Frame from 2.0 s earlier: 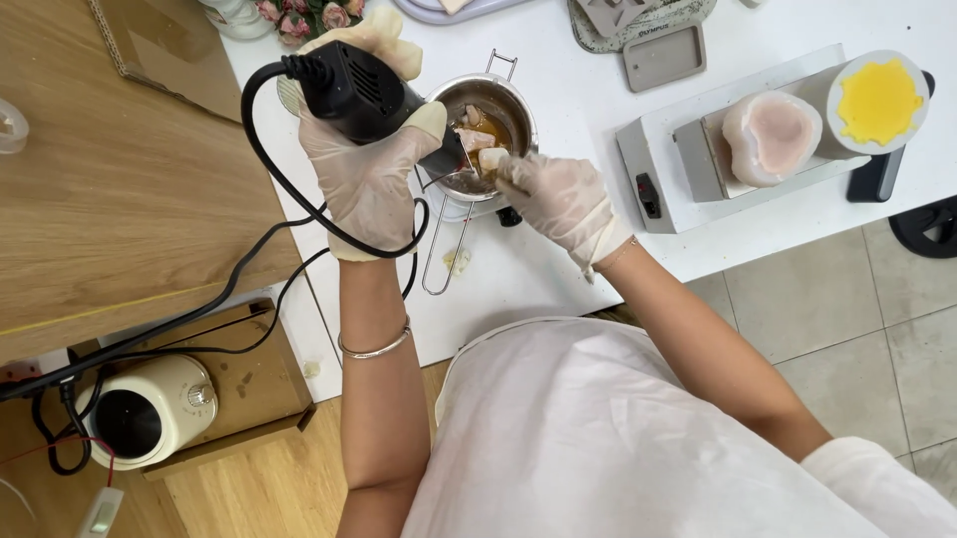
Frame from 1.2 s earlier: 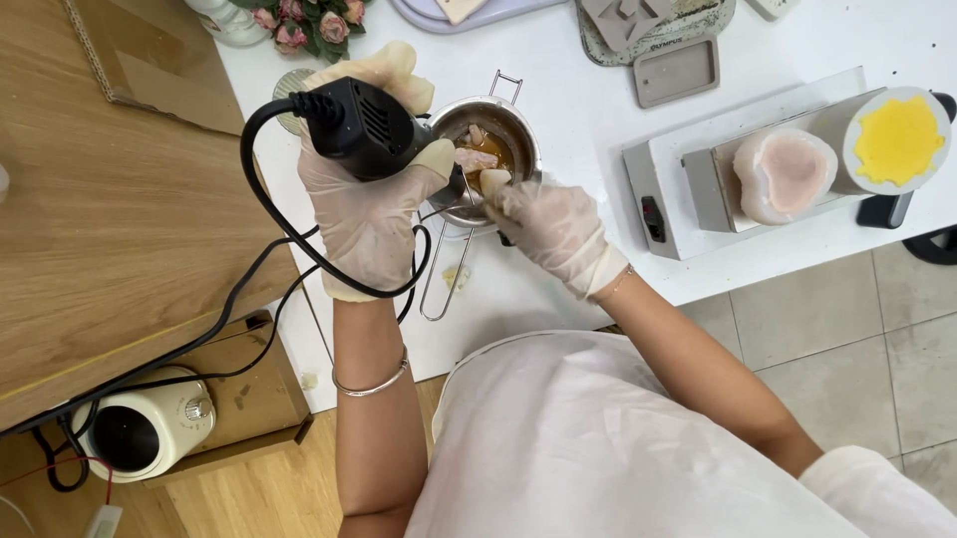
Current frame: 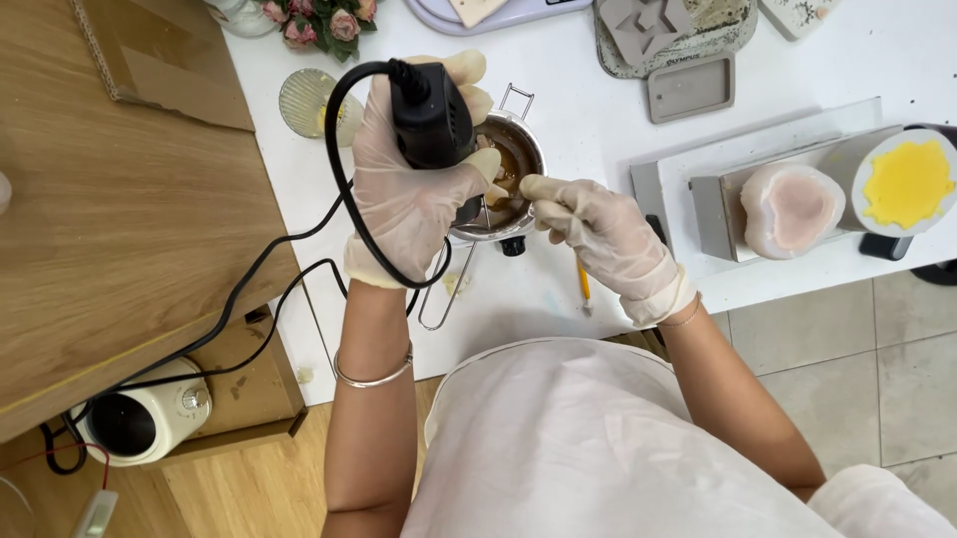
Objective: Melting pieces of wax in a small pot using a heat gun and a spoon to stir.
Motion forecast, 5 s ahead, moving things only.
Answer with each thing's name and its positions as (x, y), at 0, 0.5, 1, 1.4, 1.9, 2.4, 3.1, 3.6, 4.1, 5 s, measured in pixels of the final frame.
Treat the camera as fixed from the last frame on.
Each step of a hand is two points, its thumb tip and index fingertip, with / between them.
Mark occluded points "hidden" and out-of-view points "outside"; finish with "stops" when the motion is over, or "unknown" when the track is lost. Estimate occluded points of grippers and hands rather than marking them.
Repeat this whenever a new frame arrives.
black heat gun: (437, 131) (453, 91) (440, 92) (462, 89) (472, 86) (465, 78) (471, 74) (481, 78) (485, 89) (477, 88)
thin gold spoon: (516, 206) (505, 207) (530, 184) (528, 185) (539, 206) (544, 199) (537, 190) (544, 188) (551, 190) (555, 192)
left hand: (483, 167)/(448, 68) (505, 136)/(480, 33) (492, 127)/(451, 21) (508, 122)/(488, 40) (517, 113)/(496, 34) (513, 107)/(489, 35) (517, 112)/outside (528, 113)/(506, 13) (520, 129)/(516, 35) (516, 125)/(504, 30)
right hand: (539, 217)/(526, 194) (531, 217)/(518, 217) (555, 205)/(542, 174) (556, 206)/(541, 179) (581, 196)/(556, 205) (580, 186)/(561, 187) (578, 178)/(553, 186) (586, 175)/(557, 179) (597, 170)/(571, 182) (599, 173)/(570, 177)

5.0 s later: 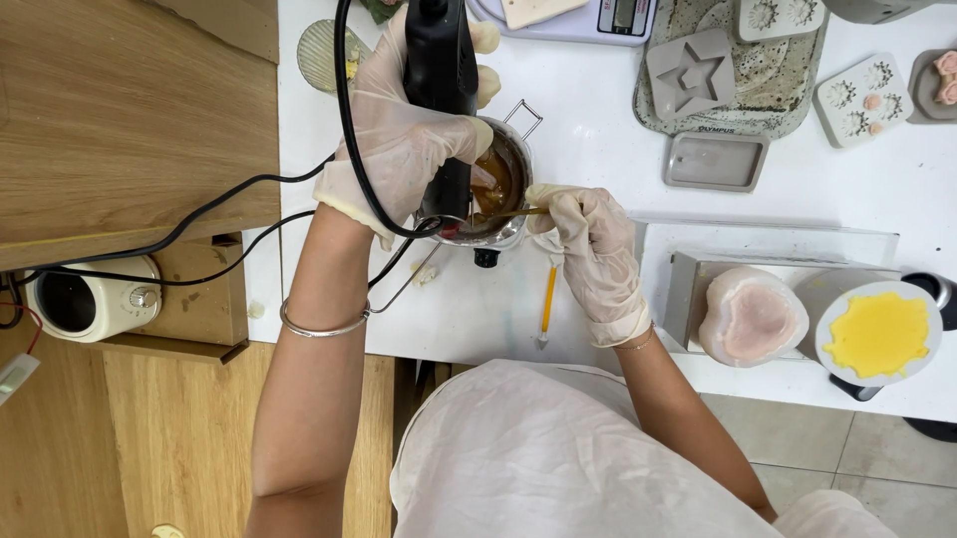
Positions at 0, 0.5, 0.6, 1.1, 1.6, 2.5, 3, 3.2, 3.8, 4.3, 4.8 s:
black heat gun: (443, 93) (439, 103) (435, 104) (401, 116) (360, 108) (416, 91) (416, 86) (415, 95) (420, 102) (394, 72) (408, 85)
thin gold spoon: (519, 212) (529, 220) (530, 222) (526, 230) (526, 225) (533, 225) (532, 225) (532, 225) (530, 228) (530, 223) (508, 221)
left hand: (477, 139)/(480, 41) (479, 149)/(479, 38) (480, 142)/(472, 35) (444, 148)/(418, 53) (402, 143)/(373, 70) (460, 127)/(445, 44) (458, 125)/(447, 32) (461, 140)/(457, 35) (462, 150)/(458, 43) (436, 109)/(420, 43) (451, 117)/(443, 65)
right hand: (564, 206)/(541, 201) (576, 210)/(555, 207) (576, 214)/(555, 209) (577, 227)/(556, 218) (581, 224)/(557, 212) (594, 222)/(563, 209) (591, 223)/(560, 209) (590, 220)/(559, 207) (583, 223)/(555, 210) (587, 220)/(559, 208) (561, 237)/(539, 222)

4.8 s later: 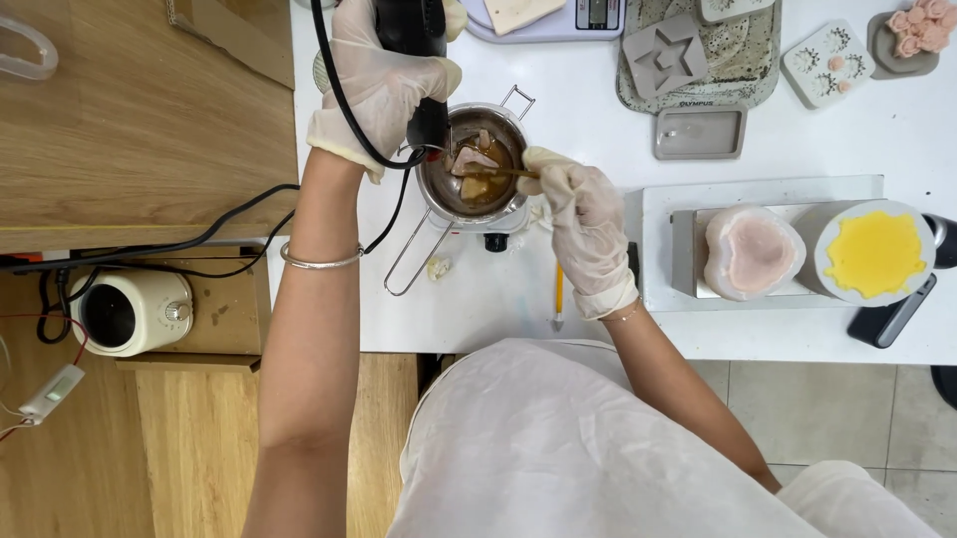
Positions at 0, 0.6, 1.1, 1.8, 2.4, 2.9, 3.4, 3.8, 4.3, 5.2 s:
black heat gun: (416, 48) (466, 48) (502, 56) (500, 48) (484, 39) (375, 80) (376, 214) (387, 221) (424, 247) (452, 239)
thin gold spoon: (505, 172) (506, 169) (515, 166) (517, 167) (523, 166) (523, 164) (509, 175) (503, 180) (506, 182) (515, 182)
pink wax chunk: (474, 158) (483, 156) (489, 155) (485, 157) (479, 159) (473, 161) (472, 163) (472, 163) (469, 166) (458, 171)
left hand: (451, 74)/(442, 29) (494, 85)/(491, 28) (508, 106)/(510, 13) (510, 88)/(496, 19) (493, 78)/(475, 33) (435, 109)/(391, 25) (433, 203)/(387, 182) (443, 216)/(407, 200) (442, 276)/(468, 269) (455, 268)/(491, 278)
right hand: (552, 177)/(533, 175) (528, 167)/(519, 154) (545, 162)/(537, 149) (549, 163)/(540, 151) (551, 163)/(541, 152) (551, 164)/(544, 153) (531, 177)/(525, 161) (518, 188)/(516, 169) (521, 189)/(519, 171) (530, 188)/(529, 169)

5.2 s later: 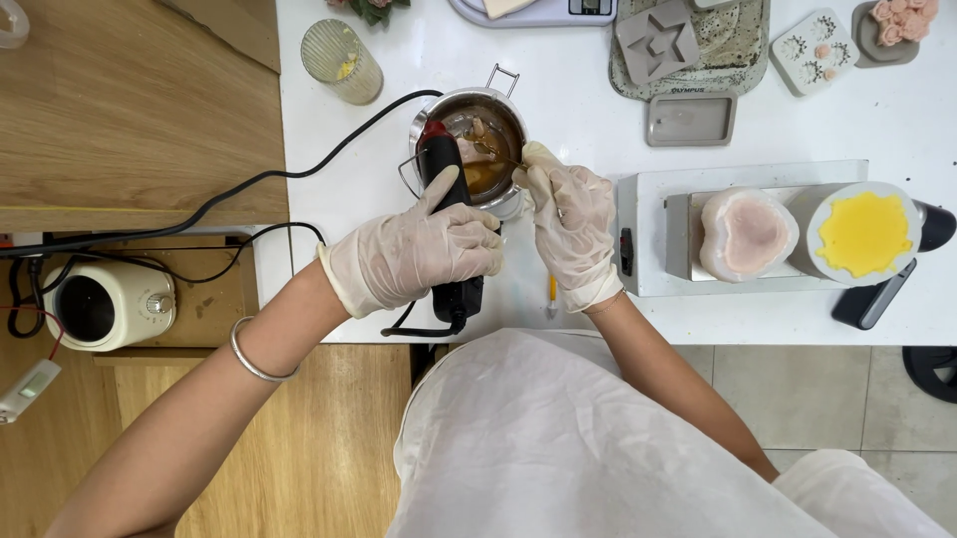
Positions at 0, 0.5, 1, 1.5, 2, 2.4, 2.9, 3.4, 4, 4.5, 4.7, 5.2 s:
black heat gun: (450, 224) (467, 213) (476, 211) (478, 210) (477, 206) (465, 204) (451, 206) (444, 213) (377, 198) (342, 192) (338, 190) (332, 192)
thin gold spoon: (514, 164) (521, 162) (525, 162) (527, 158) (527, 146) (528, 121) (500, 122) (500, 155) (498, 171) (489, 172) (499, 177) (481, 183)
pink wax chunk: (473, 151) (473, 151) (473, 151) (473, 151) (473, 151) (473, 151) hidden hidden (459, 162) (455, 164) (451, 172) (455, 152)
left hand: (453, 254)/(491, 263) (472, 252)/(498, 263) (495, 267)/(499, 269) (500, 258)/(494, 266) (493, 263)/(497, 264) (476, 264)/(480, 265) (464, 258)/(462, 264) (451, 258)/(460, 268) (404, 232)/(403, 212) (387, 214)/(365, 176) (385, 214)/(363, 170) (381, 218)/(360, 168)
right hand: (530, 171)/(528, 151) (534, 178)/(531, 149) (536, 176)/(534, 147) (540, 174)/(540, 146) (545, 168)/(546, 139) (558, 140)/(556, 126) (540, 140)/(536, 127) (527, 162)/(508, 142) (527, 186)/(507, 152) (524, 187)/(505, 158) (528, 192)/(514, 161) (508, 190)/(492, 161)

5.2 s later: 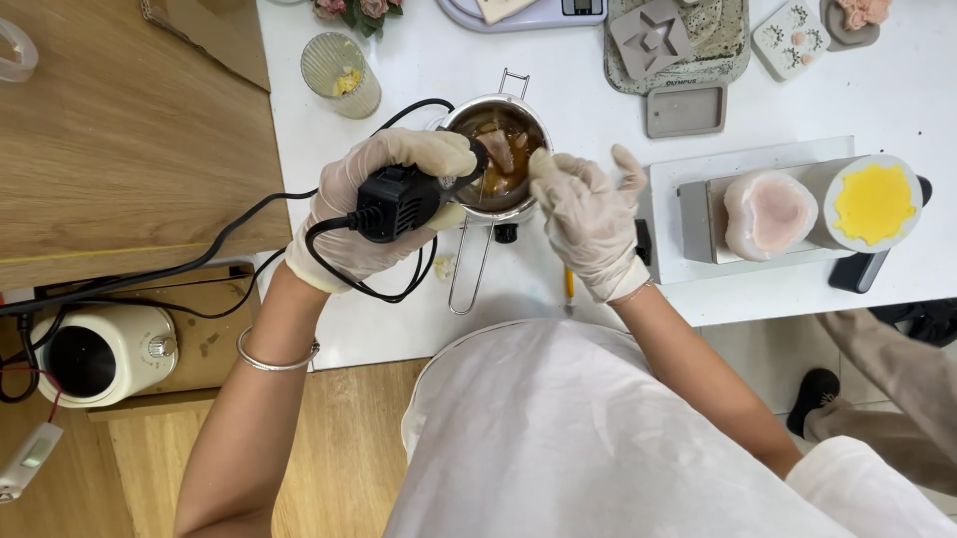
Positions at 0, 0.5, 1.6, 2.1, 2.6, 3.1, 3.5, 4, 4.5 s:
thin gold spoon: (520, 179) (517, 194) (525, 162) (526, 184) (519, 174) (543, 161) (534, 189) (518, 162) (521, 174)
pink wax chunk: (498, 149) (492, 168) (509, 141) (477, 186) (511, 136) (505, 169) (491, 175) (498, 126) (495, 181)
left hand: (462, 216)/(448, 165) (463, 210)/(441, 162) (461, 208)/(432, 162) stops
right hand: (544, 186)/(535, 156) (544, 202)/(527, 185) (546, 182)/(535, 149) (563, 197)/(544, 179) (541, 192)/(526, 156) (572, 176)/(558, 142) (567, 197)/(551, 186) (552, 187)/(526, 147) (549, 192)/(530, 160)

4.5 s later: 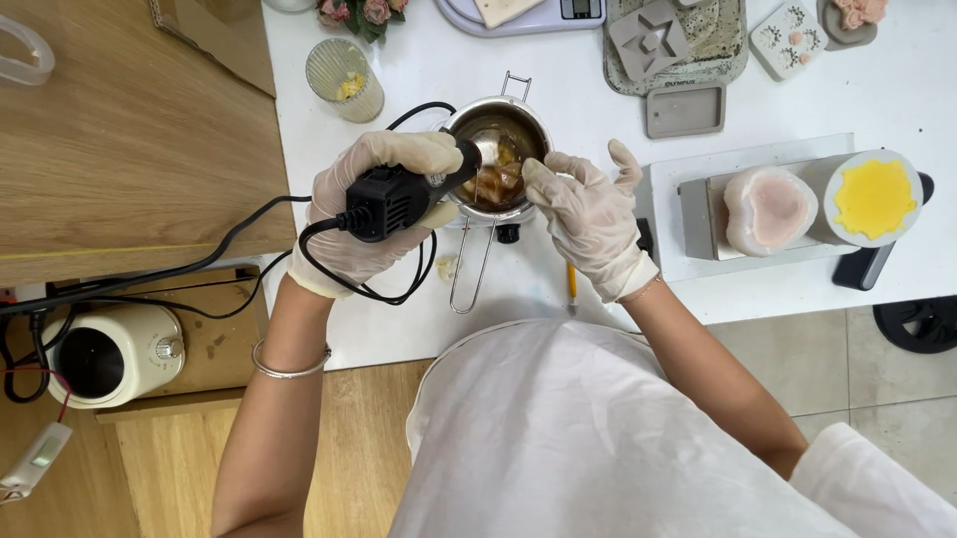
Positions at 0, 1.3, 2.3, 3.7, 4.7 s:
thin gold spoon: (517, 176) (535, 188) (529, 189) (532, 205) (528, 208)
left hand: (456, 211)/(429, 164) (464, 213)/(437, 172) (461, 212)/(437, 169) (458, 218)/(442, 156) (456, 208)/(440, 139)
right hand: (545, 193)/(525, 162) (564, 205)/(542, 174) (553, 196)/(554, 202) (554, 198)/(551, 215) (552, 202)/(551, 214)

